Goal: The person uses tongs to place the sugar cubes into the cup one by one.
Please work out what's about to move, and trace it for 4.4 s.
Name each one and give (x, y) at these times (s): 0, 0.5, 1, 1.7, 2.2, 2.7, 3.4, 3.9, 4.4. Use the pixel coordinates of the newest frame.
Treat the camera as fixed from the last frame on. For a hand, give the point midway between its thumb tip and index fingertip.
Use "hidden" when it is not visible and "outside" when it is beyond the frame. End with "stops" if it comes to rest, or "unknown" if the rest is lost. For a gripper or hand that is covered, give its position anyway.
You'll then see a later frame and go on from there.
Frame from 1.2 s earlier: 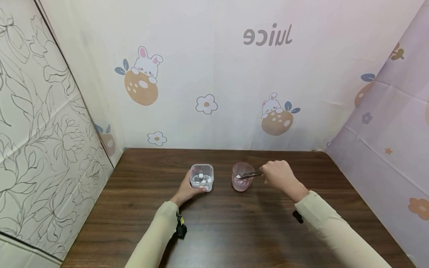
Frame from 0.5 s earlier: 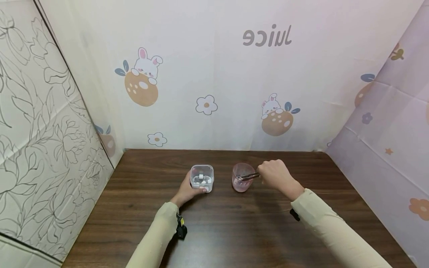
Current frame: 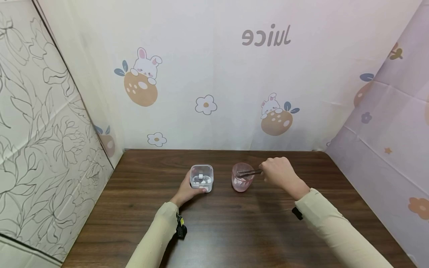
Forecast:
metal tongs: (251, 173) (251, 168) (245, 164) (225, 167) (216, 171) (210, 175) (208, 177) stops
right hand: (272, 174) (274, 170) (266, 166) (249, 169) (238, 172) (231, 174) (226, 173) stops

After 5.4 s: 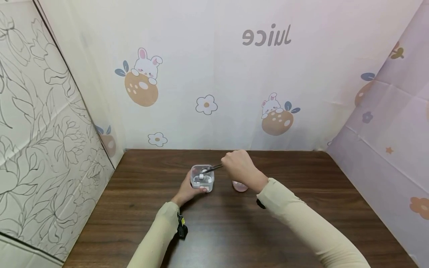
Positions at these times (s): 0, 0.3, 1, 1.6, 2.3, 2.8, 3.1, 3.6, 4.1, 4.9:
metal tongs: (214, 168) (219, 167) (234, 163) (246, 162) (254, 168) (252, 171) (250, 173) (249, 174) (251, 173) (249, 164)
white sugar cube: (204, 170) (208, 169) (223, 165) (234, 164) (243, 169) (242, 173) (243, 175) (242, 176) stops
right hand: (238, 167) (245, 166) (261, 165) (273, 166) (278, 171) (274, 175) (273, 173) (272, 171) (273, 170) (274, 168)

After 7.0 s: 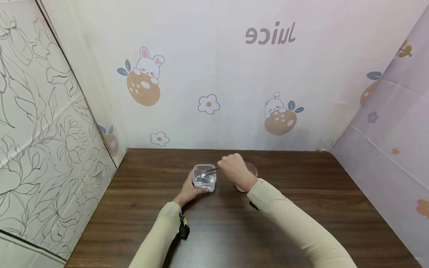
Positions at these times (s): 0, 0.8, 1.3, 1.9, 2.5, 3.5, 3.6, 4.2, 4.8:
metal tongs: (212, 170) (210, 176) (208, 176) (210, 172) (214, 170) (239, 164) (241, 165) (256, 169) (256, 174)
white sugar cube: (203, 176) (203, 176) (203, 176) (203, 174) (205, 172) (226, 165) (229, 164) (244, 169) (244, 175)
right hand: (233, 169) (227, 170) (226, 169) (229, 169) (239, 172) (269, 166) (271, 167) (283, 173) (280, 179)

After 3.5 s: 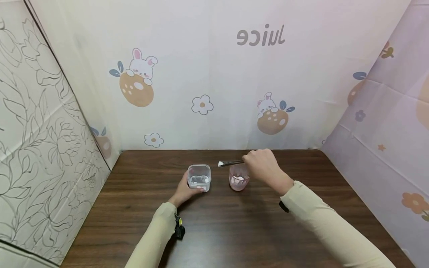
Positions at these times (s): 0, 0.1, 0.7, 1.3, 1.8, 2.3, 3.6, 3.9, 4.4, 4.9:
metal tongs: (233, 163) (235, 163) (249, 167) (249, 172) (247, 174) (246, 175) (246, 166) (240, 161) (224, 164) (211, 169)
white sugar cube: (221, 164) (223, 163) (237, 167) (238, 174) (235, 176) (235, 179) (235, 181) (235, 181) hidden hidden
right hand: (261, 164) (264, 165) (276, 170) (273, 176) (269, 171) (262, 171) (266, 167) (263, 159) (248, 164) (233, 171)

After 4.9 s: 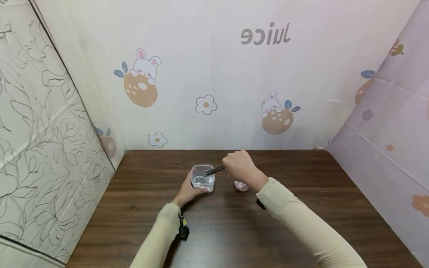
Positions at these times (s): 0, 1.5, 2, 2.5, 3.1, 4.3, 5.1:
metal tongs: (215, 170) (207, 179) (207, 178) (211, 174) (216, 170) (224, 167) (236, 167)
white sugar cube: hidden (198, 180) (199, 181) (201, 176) (205, 172) (210, 169) (222, 168)
right hand: (237, 172) (225, 177) (227, 175) (231, 173) (237, 171) (243, 166) (258, 168)

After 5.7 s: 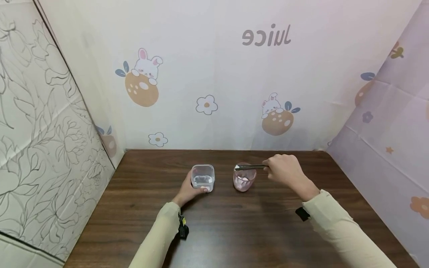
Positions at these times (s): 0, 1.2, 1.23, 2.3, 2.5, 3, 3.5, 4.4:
metal tongs: (251, 167) (256, 173) (255, 173) (249, 176) (250, 175) (249, 170) (237, 161) (217, 171)
white sugar cube: (237, 167) (245, 176) (245, 176) (243, 180) (243, 181) (244, 180) (244, 180) hidden
right hand: (272, 168) (278, 171) (278, 171) (264, 171) (265, 170) (270, 166) (261, 160) (239, 171)

